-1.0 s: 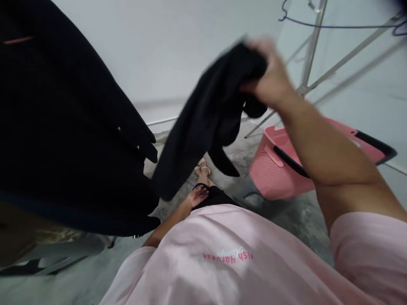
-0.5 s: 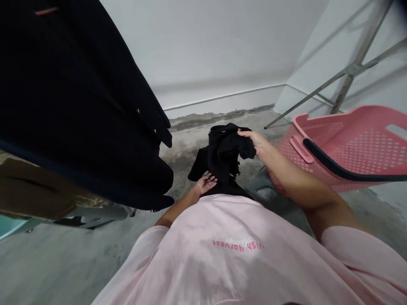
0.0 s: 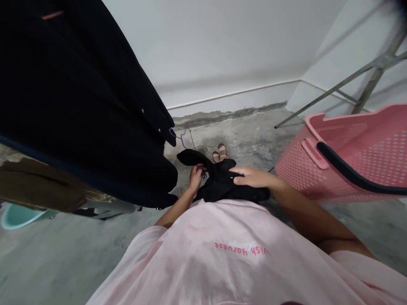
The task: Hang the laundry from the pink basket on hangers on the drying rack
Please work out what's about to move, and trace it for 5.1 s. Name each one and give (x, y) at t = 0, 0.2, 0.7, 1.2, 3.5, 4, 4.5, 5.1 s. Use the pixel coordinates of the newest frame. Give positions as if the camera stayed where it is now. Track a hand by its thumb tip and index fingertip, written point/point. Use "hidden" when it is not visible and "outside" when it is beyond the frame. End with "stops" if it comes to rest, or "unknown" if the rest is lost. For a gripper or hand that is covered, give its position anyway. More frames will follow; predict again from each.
black garment: (219, 178) (218, 175) (238, 177) (231, 174) (197, 163) (204, 167) (227, 169) (228, 133)
purple wire hanger: (188, 144) (194, 129) (237, 142) (250, 142) (267, 172) (243, 171) (242, 155) (254, 120)
left hand: (202, 169)/(203, 165) (204, 162)/(206, 159) (228, 181)/(228, 181) (226, 179)/(230, 174) (169, 132)/(185, 131) (182, 140)/(194, 143) (231, 181)/(231, 184) (233, 195)/(231, 196)
right hand: (232, 180)/(228, 176) (230, 173)/(221, 168) (231, 159)/(228, 157) (232, 160)/(224, 165) (276, 175)/(276, 187) (244, 171)/(248, 178) (241, 155)/(244, 162) (254, 116)/(252, 126)

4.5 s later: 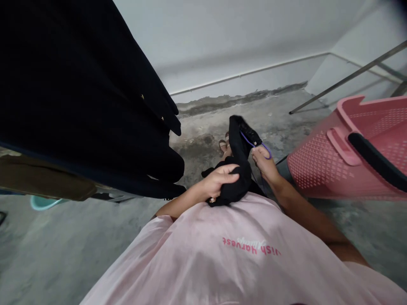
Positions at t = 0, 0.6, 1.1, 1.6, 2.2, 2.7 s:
black garment: (238, 165) (240, 123) (237, 139) (264, 105) (246, 139) (251, 136)
purple wire hanger: (253, 147) (272, 106) (268, 112) (288, 102) (258, 112) (235, 120)
left hand: (242, 180)/(241, 182) (245, 197)/(240, 195) (195, 153)/(194, 158) (201, 162)/(200, 166) (217, 170)/(211, 168) (214, 167)/(205, 173)
right hand: (252, 147)/(255, 155) (274, 102)/(270, 115) (276, 79)/(277, 98) (280, 93)/(284, 100) (250, 103)/(259, 112) (225, 121)/(234, 119)

